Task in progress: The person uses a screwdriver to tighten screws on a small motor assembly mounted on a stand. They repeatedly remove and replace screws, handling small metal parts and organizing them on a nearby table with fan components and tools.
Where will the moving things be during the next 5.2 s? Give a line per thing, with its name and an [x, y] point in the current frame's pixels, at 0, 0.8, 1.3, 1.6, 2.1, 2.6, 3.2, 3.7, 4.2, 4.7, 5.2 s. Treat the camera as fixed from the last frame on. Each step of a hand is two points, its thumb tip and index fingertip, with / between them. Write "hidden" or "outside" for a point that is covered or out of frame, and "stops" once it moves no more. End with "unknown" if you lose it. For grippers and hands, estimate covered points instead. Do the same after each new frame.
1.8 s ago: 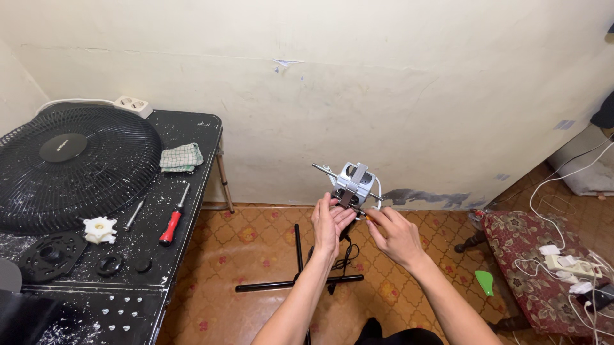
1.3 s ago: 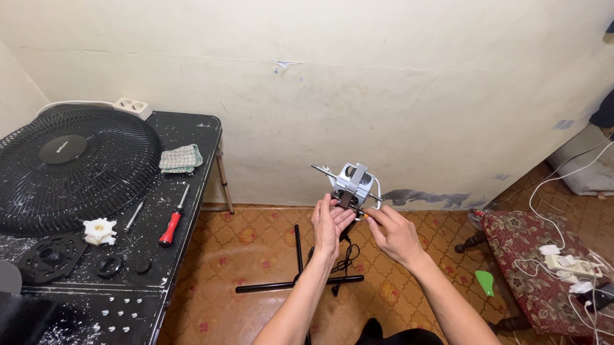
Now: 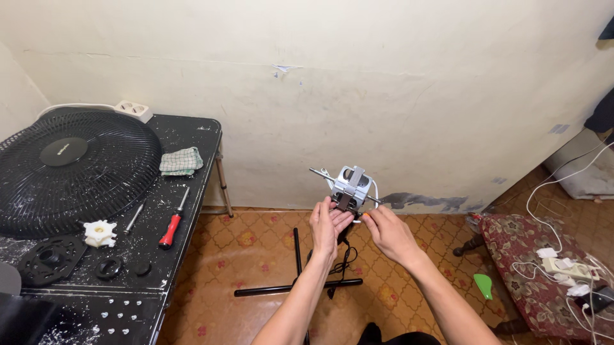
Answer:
left hand: [326, 199]/[335, 204] [332, 205]/[334, 204] [332, 204]/[334, 205] [334, 201]/[337, 205] [338, 200]/[339, 205] [341, 202]/[341, 205] [338, 203]/[344, 204] [335, 202]/[344, 205] [334, 200]/[343, 202] [333, 202]/[341, 205] [334, 212]/[343, 215]
right hand: [363, 218]/[369, 216] [361, 220]/[364, 212] [362, 220]/[366, 214] [357, 213]/[362, 211] [356, 211]/[359, 211] [357, 210]/[358, 208] [358, 210]/[360, 211] [359, 212]/[362, 213] [356, 207]/[361, 208] [355, 209]/[359, 211] [357, 219]/[360, 217]

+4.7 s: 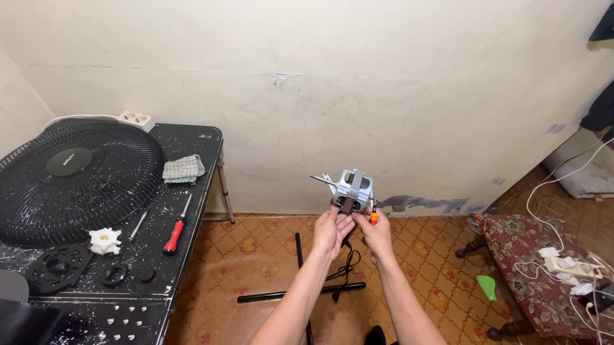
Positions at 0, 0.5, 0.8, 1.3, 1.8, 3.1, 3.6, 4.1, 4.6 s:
small red and orange screwdriver: [374, 218] [375, 227] [379, 243] [375, 241] [370, 238] [269, 219] [212, 214] [173, 201] [164, 229]
silver screw: hidden hidden hidden hidden hidden [199, 276] [136, 290] [115, 288] [111, 286]
small silver nut: hidden hidden hidden hidden hidden [198, 281] [134, 296] [115, 293] [111, 291]
left hand: [333, 207]/[341, 209] [334, 217]/[343, 220] [333, 218]/[344, 220] [342, 226]/[352, 227] [344, 226]/[356, 227] [148, 263]/[194, 227] [75, 284]/[128, 242] [54, 285]/[105, 243] [51, 283]/[99, 240]
right hand: [355, 214]/[358, 215] [356, 223]/[359, 222] [358, 235]/[361, 232] [361, 240]/[362, 225] [358, 242]/[358, 230] [276, 229]/[270, 216] [215, 215]/[213, 208] [168, 208]/[170, 201] [183, 230]/[160, 222]

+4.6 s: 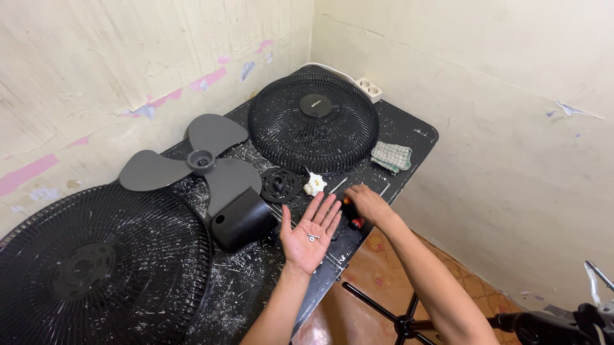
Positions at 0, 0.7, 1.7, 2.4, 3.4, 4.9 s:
silver screw: [314, 235] [326, 244] [377, 268] [452, 295] hidden [448, 287]
small silver nut: [312, 239] [324, 248] [374, 273] [426, 292] hidden hidden
left hand: [283, 205]/[323, 192] [291, 212]/[337, 199] [337, 236]/[388, 221] [392, 240]/[451, 235] [404, 249]/[459, 247] [433, 279]/[444, 280]
right hand: [360, 211]/[347, 193] [366, 212]/[362, 204] [380, 275]/[382, 268] [461, 303]/[464, 294] [445, 318]/[442, 304] [447, 293]/[457, 284]

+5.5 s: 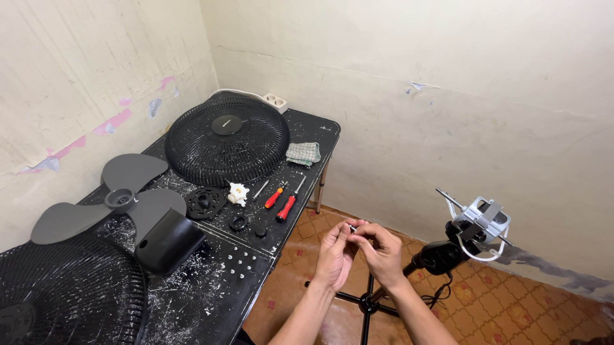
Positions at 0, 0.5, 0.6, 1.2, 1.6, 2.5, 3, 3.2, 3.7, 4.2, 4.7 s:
silver screw: [352, 228] [356, 226] [355, 226] hidden hidden [359, 226] [362, 225] [361, 228] [346, 236] [298, 248] hidden
left hand: [343, 226]/[354, 223] [344, 224]/[359, 222] [346, 223]/[360, 222] [353, 223]/[366, 224] [354, 227]/[353, 227] [352, 223]/[368, 223] [343, 221]/[356, 215] [353, 224]/[359, 214] [343, 239]/[344, 230] [294, 253]/[293, 250] [215, 273]/[211, 270]
right hand: [354, 236]/[356, 233] [359, 233]/[362, 227] [358, 233]/[360, 228] [361, 233]/[363, 229] [359, 235]/[362, 230] [360, 232]/[364, 227] [365, 232]/[368, 225] [363, 234]/[367, 227] [353, 241]/[352, 234] [300, 252]/[297, 240] [272, 249]/[266, 243]

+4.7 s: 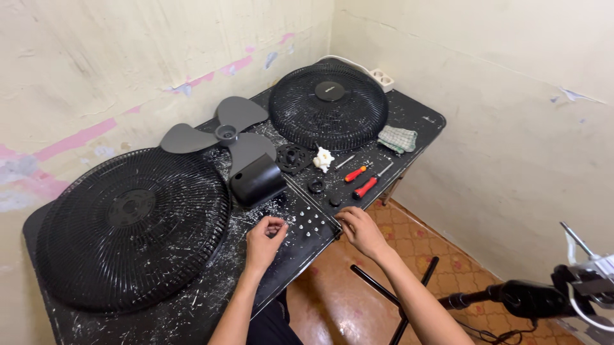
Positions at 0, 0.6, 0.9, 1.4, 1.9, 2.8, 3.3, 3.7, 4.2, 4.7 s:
left hand: [285, 226]/[282, 222] [290, 211]/[287, 205] [296, 205]/[293, 198] [294, 206]/[293, 204] [297, 205]/[296, 201] [296, 205]/[296, 201] [295, 206]/[296, 200] [295, 206]/[297, 201] [285, 205]/[290, 196] [377, 194]/[379, 187]
right hand: [341, 223]/[337, 216] [341, 223]/[338, 215] [342, 225]/[340, 217] [343, 224]/[340, 218] [342, 224]/[339, 217] [341, 225]/[339, 218] [341, 225]/[338, 218] [340, 224]/[338, 216] [375, 231]/[372, 221] [467, 269]/[463, 258]

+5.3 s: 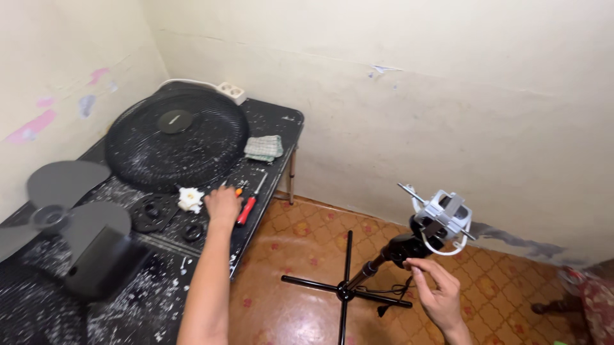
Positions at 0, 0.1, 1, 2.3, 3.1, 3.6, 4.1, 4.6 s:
small red and orange screwdriver: [238, 192] [236, 192] [391, 237] [459, 295] [470, 260] [460, 248] [456, 240] [458, 240]
left hand: [241, 199]/[233, 194] [238, 199]/[231, 196] [391, 232]/[383, 216] [424, 239]/[414, 230] [451, 240]/[428, 203] [442, 237]/[426, 206] stops
right hand: [415, 269]/[411, 260] [416, 270]/[413, 261] [430, 275]/[427, 257] [464, 306]/[454, 300] [481, 270]/[465, 265] [469, 257]/[455, 254] [466, 249]/[453, 248] [469, 248]/[456, 246]

